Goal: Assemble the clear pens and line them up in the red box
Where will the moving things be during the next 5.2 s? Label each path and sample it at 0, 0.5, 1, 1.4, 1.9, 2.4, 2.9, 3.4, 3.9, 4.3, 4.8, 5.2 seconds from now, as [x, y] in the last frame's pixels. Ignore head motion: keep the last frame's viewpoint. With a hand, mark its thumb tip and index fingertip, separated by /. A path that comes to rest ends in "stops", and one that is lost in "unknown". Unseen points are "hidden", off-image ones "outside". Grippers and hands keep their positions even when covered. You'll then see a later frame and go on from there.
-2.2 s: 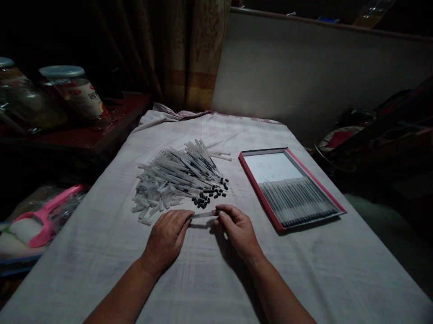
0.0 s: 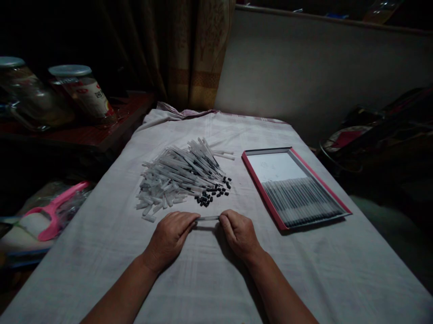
clear pen: [207, 218] [207, 218] [207, 218] [207, 218] [208, 219] [207, 220] [205, 214] [210, 207] [218, 204] [214, 206] [209, 210] [208, 211]
clear pen cap: hidden hidden hidden hidden hidden hidden hidden [156, 214] [190, 200] [193, 201] [197, 204] [196, 205]
left hand: [194, 224]/[201, 217] [194, 223]/[201, 217] [194, 223]/[201, 216] [194, 223]/[200, 217] [195, 224]/[200, 218] [196, 225]/[201, 219] [168, 214]/[171, 206] [159, 218]/[161, 213] [191, 197]/[188, 197] [192, 195]/[189, 198] [199, 201]/[198, 201] [201, 202]/[199, 202]
right hand: [222, 216]/[220, 226] [222, 217]/[218, 222] [222, 219]/[218, 217] [223, 219]/[218, 218] [222, 220]/[219, 220] [222, 219]/[220, 225] [223, 216]/[219, 220] [226, 211]/[224, 215] [238, 208]/[234, 207] [234, 208]/[229, 207] [223, 218]/[216, 216] [220, 218]/[213, 222]

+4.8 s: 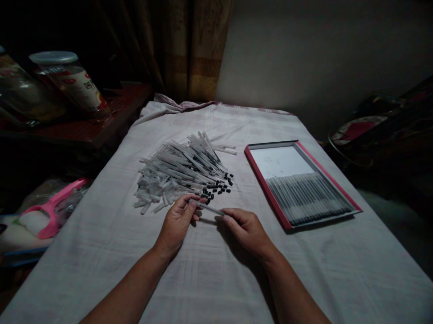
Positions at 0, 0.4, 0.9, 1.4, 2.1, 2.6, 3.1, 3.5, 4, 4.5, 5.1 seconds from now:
clear pen: [210, 209] [209, 210] [261, 186] [280, 195] [279, 194] hidden hidden hidden hidden hidden hidden
clear pen: hidden hidden hidden hidden hidden hidden [190, 175] [208, 192] [204, 206] [195, 202] [188, 203]
thin black ink refill: hidden hidden hidden hidden hidden hidden hidden hidden hidden [215, 176] [237, 180]
left hand: [199, 200]/[198, 199] [200, 201]/[199, 200] [203, 203]/[199, 191] [208, 208]/[204, 197] [207, 208]/[205, 198] [194, 201]/[195, 213] [189, 198]/[194, 205] [202, 214]/[206, 206] [201, 211]/[205, 205] [195, 205]/[197, 199] [192, 204]/[194, 198]
right hand: [224, 217]/[217, 214] [221, 217]/[214, 220] [265, 198]/[262, 194] [286, 198]/[282, 197] [286, 197]/[281, 196] [224, 182]/[220, 181] [198, 175]/[197, 175] [227, 194]/[224, 197] [228, 181]/[224, 182] [231, 176]/[229, 177] [261, 163]/[258, 168]

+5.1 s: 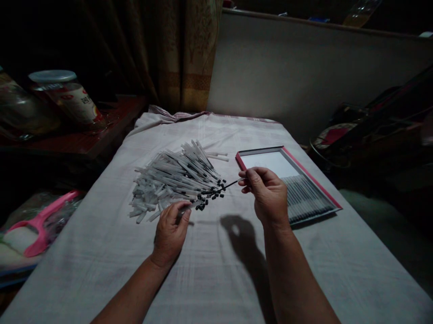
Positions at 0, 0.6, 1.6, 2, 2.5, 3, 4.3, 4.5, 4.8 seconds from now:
clear pen: [184, 210] [186, 209] [200, 212] [204, 214] [205, 216] stops
thin black ink refill: [228, 185] [211, 194] hidden hidden hidden hidden hidden hidden hidden
left hand: [187, 210]/[189, 204] [189, 211]/[191, 205] [196, 215]/[199, 210] [199, 218]/[203, 213] stops
right hand: [248, 169]/[246, 174] [230, 177]/[228, 181] [219, 210]/[216, 207] [216, 215]/[211, 214] [216, 216]/[210, 216] [218, 217]/[214, 220] [218, 220]/[215, 216] [219, 220]/[214, 218] [219, 218]/[215, 220]

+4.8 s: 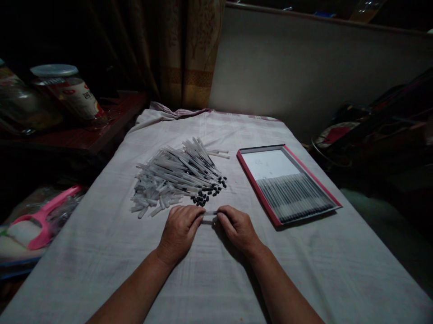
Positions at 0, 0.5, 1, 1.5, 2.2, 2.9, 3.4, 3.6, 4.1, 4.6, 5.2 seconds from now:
clear pen: [208, 213] [210, 215] [209, 216] [213, 207] [213, 208] [210, 216] [209, 222] [210, 222] [278, 193] [274, 196] hidden
clear pen cap: hidden hidden hidden [178, 200] [178, 206] [195, 216] [200, 221] [202, 221] hidden hidden hidden
left hand: [202, 216]/[205, 212] [203, 217]/[206, 214] [202, 218]/[205, 214] [173, 204]/[174, 200] [176, 207]/[175, 206] [194, 217]/[195, 214] [200, 222]/[201, 221] [200, 222]/[202, 221] [196, 218]/[200, 205] [197, 216]/[200, 208] [195, 216]/[200, 210]
right hand: [220, 214]/[215, 217] [219, 213]/[218, 222] [217, 218]/[212, 217] [231, 212]/[226, 210] [230, 213]/[225, 210] [227, 218]/[220, 216] [220, 224]/[217, 229] [220, 224]/[217, 229] [286, 196]/[282, 197] [281, 197]/[278, 195] [250, 193]/[243, 190]

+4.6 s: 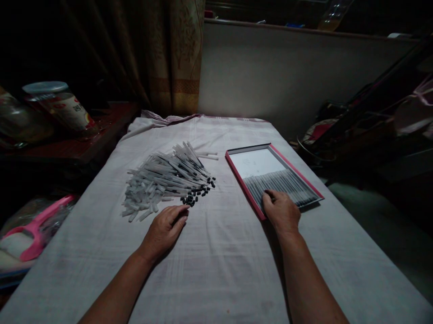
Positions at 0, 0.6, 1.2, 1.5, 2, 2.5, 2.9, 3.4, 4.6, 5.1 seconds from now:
clear pen: hidden hidden [176, 184] [182, 187] [184, 206] [169, 203] [170, 204] [171, 204] [175, 206] [177, 206]
thin black ink refill: hidden hidden hidden hidden hidden [183, 191] [202, 181] [203, 186] [192, 196] hidden
left hand: [185, 217]/[188, 208] [183, 216]/[188, 210] [177, 211]/[179, 218] [177, 212]/[180, 216] [177, 213]/[181, 207] [170, 207]/[173, 200] [170, 208]/[175, 199] [170, 208]/[175, 199] [175, 212]/[181, 202] [173, 211]/[178, 203]
right hand: [266, 194]/[264, 192] [234, 192]/[229, 189] [185, 187]/[186, 187] [196, 188]/[194, 187] [194, 202]/[189, 205] [193, 198]/[192, 199] [216, 175]/[216, 176] [218, 178]/[219, 178] [207, 189]/[204, 187] [206, 198]/[201, 195]

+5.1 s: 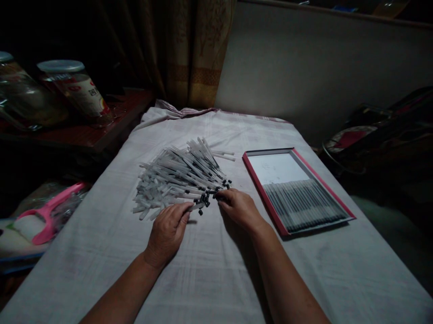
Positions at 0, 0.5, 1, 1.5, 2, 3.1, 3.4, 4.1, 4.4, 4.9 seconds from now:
clear pen: [192, 208] [203, 213] [205, 214] [206, 217] [208, 219] [209, 218] [207, 219] [209, 220] [208, 220] [206, 213]
small black end plug: [217, 195] [216, 213] [216, 214] hidden hidden hidden hidden hidden hidden hidden
left hand: [188, 214]/[193, 205] [195, 218]/[202, 209] [196, 220]/[203, 211] [198, 222]/[204, 214] [199, 223]/[205, 215] [199, 222]/[204, 215] [199, 222]/[204, 216] [202, 225]/[208, 218] [200, 223]/[205, 217] [191, 215]/[194, 204]
right hand: [221, 201]/[215, 197] [218, 215]/[214, 213] [218, 216]/[213, 214] [217, 216]/[212, 220] [220, 220]/[216, 223] [219, 220]/[217, 218] [218, 221]/[216, 219] [213, 225]/[208, 218] [220, 221]/[212, 218] [224, 216]/[222, 213]

